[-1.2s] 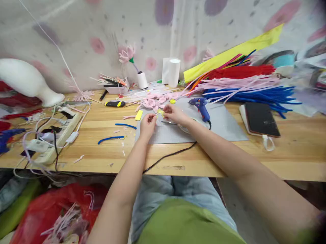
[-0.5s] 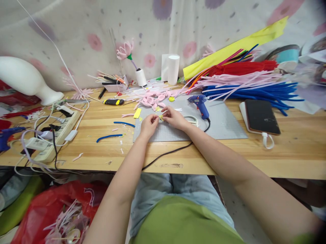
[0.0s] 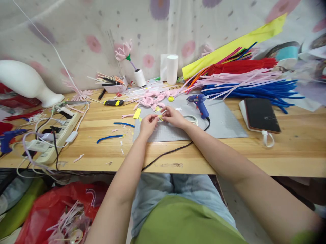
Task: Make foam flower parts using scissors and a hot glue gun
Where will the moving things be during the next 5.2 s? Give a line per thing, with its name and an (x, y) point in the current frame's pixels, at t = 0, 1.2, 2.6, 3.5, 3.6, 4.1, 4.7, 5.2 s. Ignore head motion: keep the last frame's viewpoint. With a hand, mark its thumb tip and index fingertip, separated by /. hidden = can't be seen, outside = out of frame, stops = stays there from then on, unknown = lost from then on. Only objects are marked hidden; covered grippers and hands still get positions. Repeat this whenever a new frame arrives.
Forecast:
small yellow foam piece: (160, 117) (159, 118) (160, 116) (164, 110) (165, 109) (159, 110) stops
left hand: (158, 118)/(159, 117) (157, 116)/(157, 118) (160, 118)/(159, 119) (138, 112)/(140, 117) (141, 111)/(143, 119) (158, 111)/(158, 111) (159, 113)/(159, 115) (158, 113)/(159, 115)
right hand: (162, 119)/(161, 113) (162, 119)/(157, 111) (160, 117)/(162, 116) (164, 109)/(168, 106) (165, 108)/(169, 106) (159, 111)/(163, 108) stops

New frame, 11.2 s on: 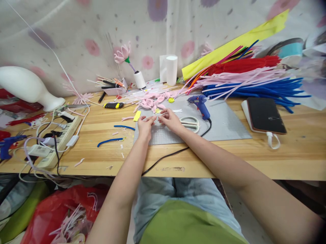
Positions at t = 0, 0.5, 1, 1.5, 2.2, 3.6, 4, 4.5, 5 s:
white-handled scissors: (183, 123) (183, 123) (183, 123) (183, 123) (183, 123) (165, 120) (165, 121) (169, 120) (168, 121)
left hand: (156, 116)/(145, 115) (156, 114)/(147, 115) (158, 116)/(147, 115) (157, 119)/(149, 111) (155, 116)/(146, 115) (156, 117)/(152, 115) (156, 117)/(153, 115) (156, 116)/(149, 115) (158, 117)/(149, 115)
right hand: (158, 117)/(161, 114) (157, 120)/(158, 114) (157, 121)/(159, 114) (161, 119)/(160, 114) (178, 119)/(178, 117) (164, 125)/(169, 119) (163, 126)/(169, 119) (167, 125)/(172, 119) (166, 125)/(171, 119)

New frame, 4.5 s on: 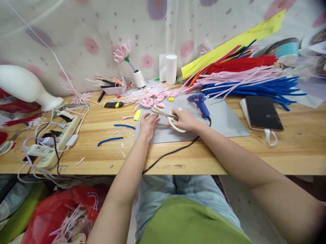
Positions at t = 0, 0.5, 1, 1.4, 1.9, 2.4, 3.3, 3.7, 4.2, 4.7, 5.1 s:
white-handled scissors: (170, 119) (169, 119) (175, 120) (176, 121) (184, 116) stops
right hand: (167, 123)/(172, 118) (167, 123)/(171, 118) (178, 123)/(179, 118) (173, 116)/(174, 116) (163, 116)/(165, 121) (166, 112)/(169, 116) (163, 111)/(165, 119) (162, 113)/(165, 120) (162, 115)/(164, 118) stops

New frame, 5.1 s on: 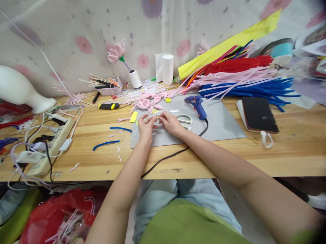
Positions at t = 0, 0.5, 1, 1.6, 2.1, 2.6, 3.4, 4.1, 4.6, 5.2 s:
left hand: (156, 116)/(147, 115) (154, 114)/(145, 115) (153, 116)/(143, 115) (158, 119)/(149, 116) (156, 119)/(148, 115) (156, 119)/(147, 115) (155, 118)/(144, 117) stops
right hand: (160, 118)/(159, 120) (155, 120)/(155, 115) (156, 118)/(156, 117) (158, 117)/(159, 111) (159, 119)/(158, 112) (157, 120)/(159, 113) (156, 118)/(159, 113) (174, 106)/(169, 104) (170, 102)/(166, 102) (153, 121)/(155, 115)

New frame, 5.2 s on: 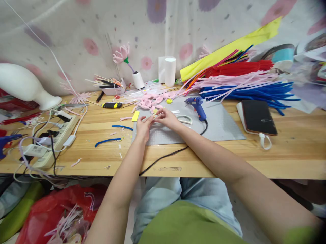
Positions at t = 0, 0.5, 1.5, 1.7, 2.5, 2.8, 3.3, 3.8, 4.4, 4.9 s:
white-handled scissors: (180, 121) (180, 121) (180, 121) (180, 121) (174, 123) (176, 114) (174, 123) (175, 124) (176, 120) (177, 120)
small yellow foam piece: (154, 115) (154, 117) (153, 119) (152, 119) (151, 119) (152, 120) (154, 122) (154, 122) (152, 119) (151, 119)
left hand: (153, 115)/(144, 116) (154, 116)/(143, 116) (154, 117)/(142, 115) (155, 119)/(143, 116) (158, 121)/(144, 114) (160, 123)/(143, 109) (160, 123)/(142, 107) (159, 123)/(142, 107) (156, 119)/(138, 108) (149, 118)/(136, 112)
right hand: (154, 121)/(156, 115) (154, 123)/(156, 117) (154, 125)/(157, 116) (155, 123)/(158, 116) (177, 125)/(179, 122) (178, 120)/(179, 115) (174, 128)/(177, 121) (174, 128)/(177, 121) (176, 123)/(181, 118) (177, 123)/(181, 118)

